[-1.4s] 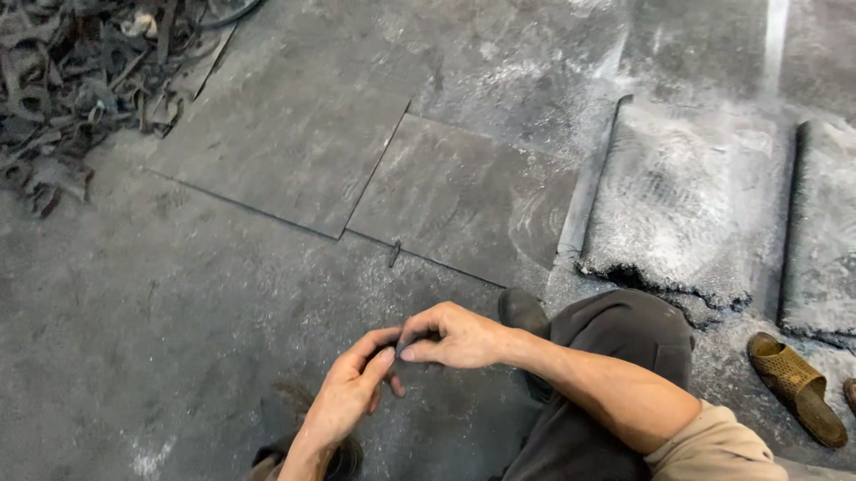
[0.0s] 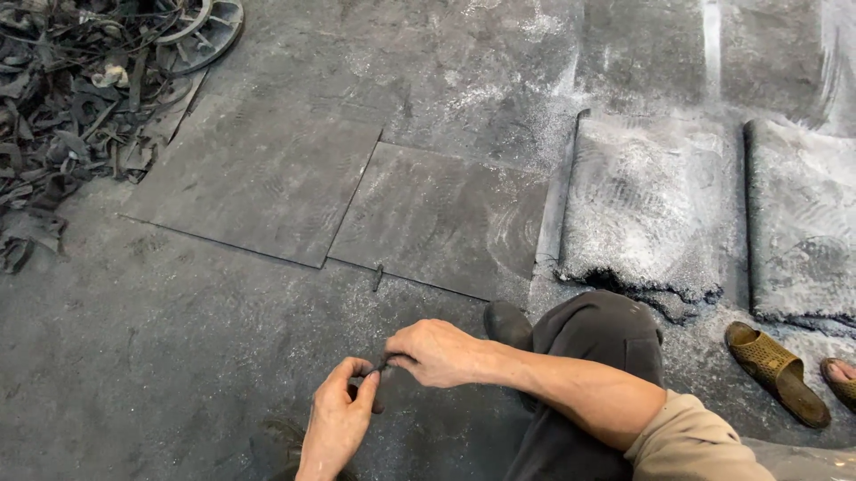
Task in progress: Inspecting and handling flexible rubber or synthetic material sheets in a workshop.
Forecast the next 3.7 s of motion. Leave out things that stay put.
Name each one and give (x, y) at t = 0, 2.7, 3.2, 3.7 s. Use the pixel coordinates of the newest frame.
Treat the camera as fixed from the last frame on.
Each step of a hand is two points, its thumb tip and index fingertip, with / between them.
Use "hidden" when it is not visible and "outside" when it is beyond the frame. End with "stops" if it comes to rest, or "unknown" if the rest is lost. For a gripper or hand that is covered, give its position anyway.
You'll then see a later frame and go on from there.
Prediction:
small dark rubber piece: (377, 370) (383, 341) (397, 335) (389, 346)
right hand: (393, 367)/(396, 364) (392, 352)/(392, 328) (397, 333)/(394, 322) (398, 315)/(395, 313)

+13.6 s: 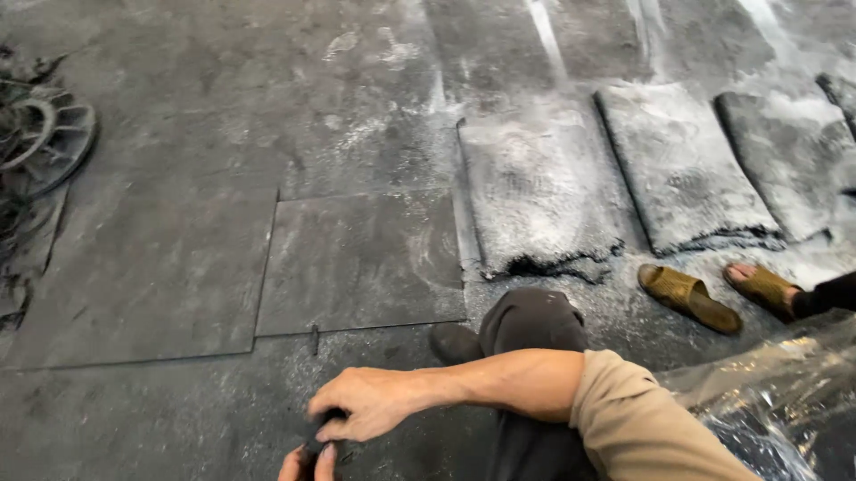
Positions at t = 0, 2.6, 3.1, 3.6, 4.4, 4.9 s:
small dark rubber piece: (321, 438) (289, 387) (322, 423) (311, 430) stops
right hand: (323, 443)/(318, 429) (308, 408)/(301, 404) (308, 392)/(312, 377) (308, 447)/(316, 429) (318, 446)/(327, 429) (312, 439)/(315, 422)

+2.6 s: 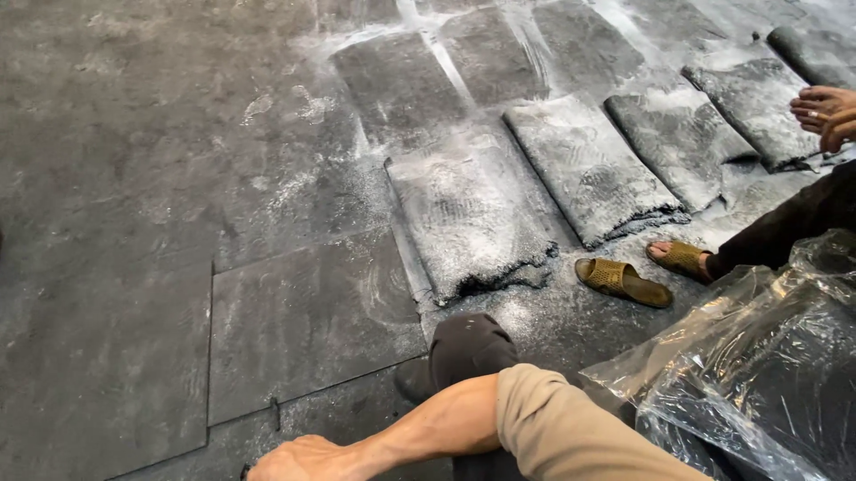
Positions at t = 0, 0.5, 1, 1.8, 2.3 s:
small dark rubber piece: (246, 472) outside outside outside outside
right hand: outside (263, 470)/(268, 453) outside outside outside

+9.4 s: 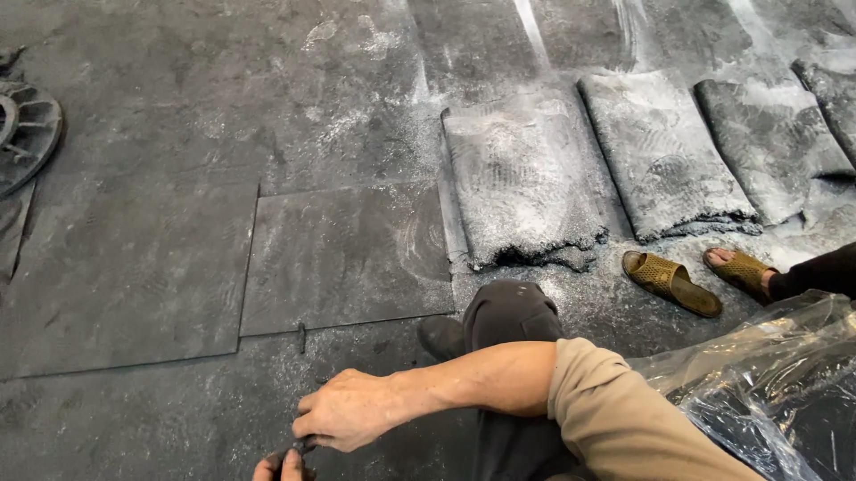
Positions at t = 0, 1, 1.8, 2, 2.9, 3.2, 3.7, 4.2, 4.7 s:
small dark rubber piece: (294, 450) (283, 440) (272, 442) (271, 442) (280, 448) stops
left hand: (290, 452)/(289, 455) (250, 453)/(253, 461) unknown
right hand: (315, 447)/(306, 437) (318, 436)/(309, 417) (315, 435)/(291, 410) (311, 437)/(297, 417) (307, 460)/(301, 447) (301, 466)/(295, 437) (296, 460)/(303, 441) (298, 451)/(304, 442) (301, 465)/(301, 446)

